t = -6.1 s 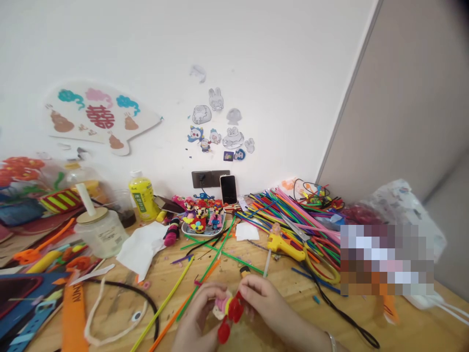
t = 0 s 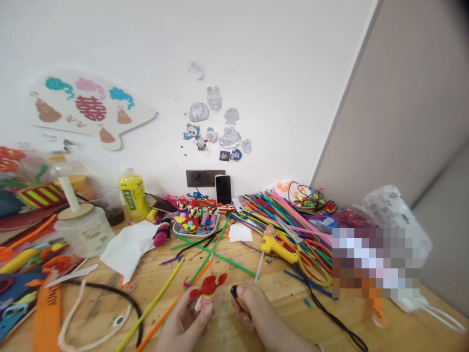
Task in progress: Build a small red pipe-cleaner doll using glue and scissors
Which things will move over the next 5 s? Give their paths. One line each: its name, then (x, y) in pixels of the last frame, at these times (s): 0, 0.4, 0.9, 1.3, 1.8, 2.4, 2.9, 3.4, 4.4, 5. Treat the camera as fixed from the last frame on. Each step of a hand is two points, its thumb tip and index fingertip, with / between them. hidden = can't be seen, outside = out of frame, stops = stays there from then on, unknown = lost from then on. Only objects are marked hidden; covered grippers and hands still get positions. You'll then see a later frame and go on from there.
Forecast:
red pipe-cleaner doll: (207, 293) (208, 295) (208, 295) (208, 292) (205, 302) (208, 305) (206, 291) (204, 287) (215, 301) (217, 303)
orange lighter with black tip: hidden (236, 298) (234, 299) (241, 289) (235, 301) (234, 301) (241, 280) (253, 264) (257, 266) (257, 266)
left hand: (216, 301)/(213, 296) (216, 303)/(214, 297) (217, 305)/(214, 297) (208, 295)/(208, 287) (208, 294)/(209, 295) (211, 297)/(212, 298) (208, 296)/(202, 290) (209, 295)/(211, 287) (212, 307)/(214, 291) (219, 320)/(219, 291)

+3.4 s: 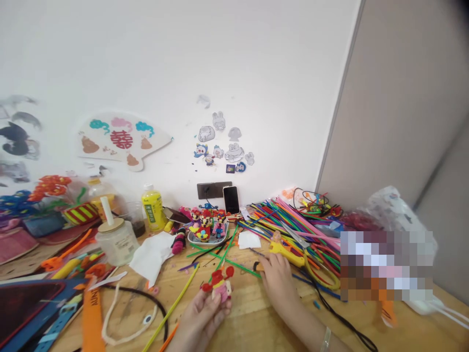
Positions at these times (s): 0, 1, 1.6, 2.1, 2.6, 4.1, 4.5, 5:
red pipe-cleaner doll: (219, 285) (229, 296) (231, 299) (231, 297) (225, 302) (219, 292) stops
left hand: (223, 291)/(225, 286) (227, 303)/(228, 291) (234, 314)/(232, 292) (234, 311)/(229, 290) (231, 312)/(222, 292) (206, 281)/(205, 276) (201, 281)/(203, 274) (200, 285)/(206, 278)
right hand: (267, 269)/(257, 263) (231, 304)/(229, 301) (237, 309)/(234, 306) (233, 304)/(233, 297) (232, 307)/(223, 308) unknown

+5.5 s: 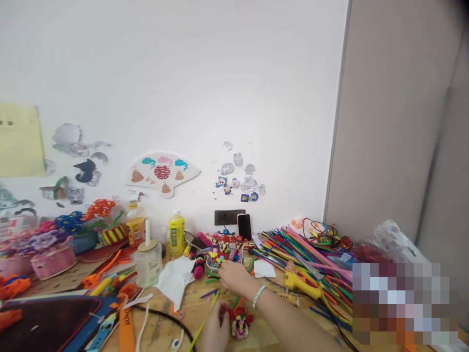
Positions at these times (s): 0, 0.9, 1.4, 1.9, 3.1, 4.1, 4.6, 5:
black pipe cleaner: (236, 288) (254, 317) (258, 305) stops
left hand: (225, 311)/(230, 309) (243, 319)/(246, 312) (248, 321)/(248, 323) (250, 322)/(248, 324) (251, 325)/(243, 324) (251, 325)/(244, 324) (249, 329)/(241, 325) (248, 329)/(240, 324)
right hand: (218, 277)/(221, 277) (266, 316)/(264, 323) (306, 271)/(301, 269) (424, 303)/(405, 295) (409, 298)/(395, 286) (438, 319)/(422, 314) (422, 291)/(399, 278) (393, 275)/(382, 270)

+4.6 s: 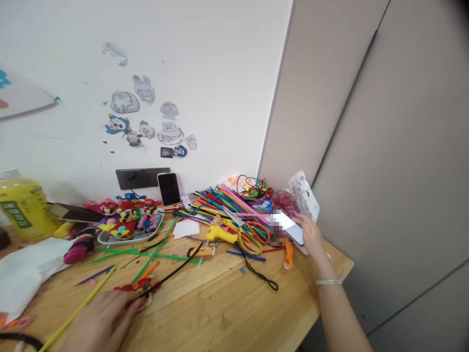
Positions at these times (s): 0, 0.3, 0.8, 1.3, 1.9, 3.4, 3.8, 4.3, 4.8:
black pipe cleaner: (173, 273) (173, 272) (173, 273) (173, 273) (174, 273) (147, 299) (154, 301) (150, 303) (147, 305)
left hand: (143, 306)/(139, 301) (143, 306)/(139, 300) (144, 305)/(140, 301) (145, 304)/(141, 300) (143, 304)/(141, 300) (143, 305)/(144, 302) (148, 308)/(151, 310) (148, 305)/(145, 322) (148, 307)/(150, 315)
right hand: (305, 222)/(294, 216) (291, 215)/(286, 212) (290, 218)/(284, 217) (291, 219)/(285, 218) (291, 219)/(285, 216) (146, 300)/(150, 302) (156, 292)/(148, 301) (152, 302)/(143, 310) (132, 331)/(141, 311)

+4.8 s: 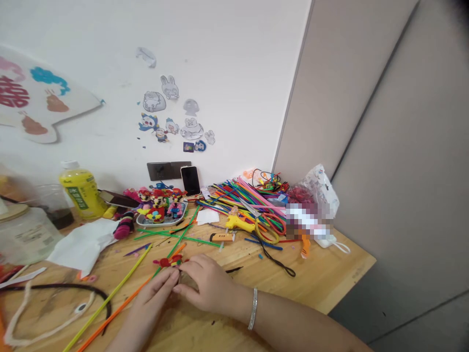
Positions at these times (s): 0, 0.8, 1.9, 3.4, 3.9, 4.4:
black pipe cleaner: (183, 273) (181, 276) (180, 278) (179, 176) (184, 172) (181, 180)
left hand: (185, 273)/(186, 281) (183, 274)/(178, 287) (183, 279)/(180, 290) unknown
right hand: (173, 291)/(178, 277) (178, 284)/(182, 279) (181, 281)/(186, 283) (184, 175)/(176, 181) (193, 176)/(187, 173) (185, 182)/(179, 184)

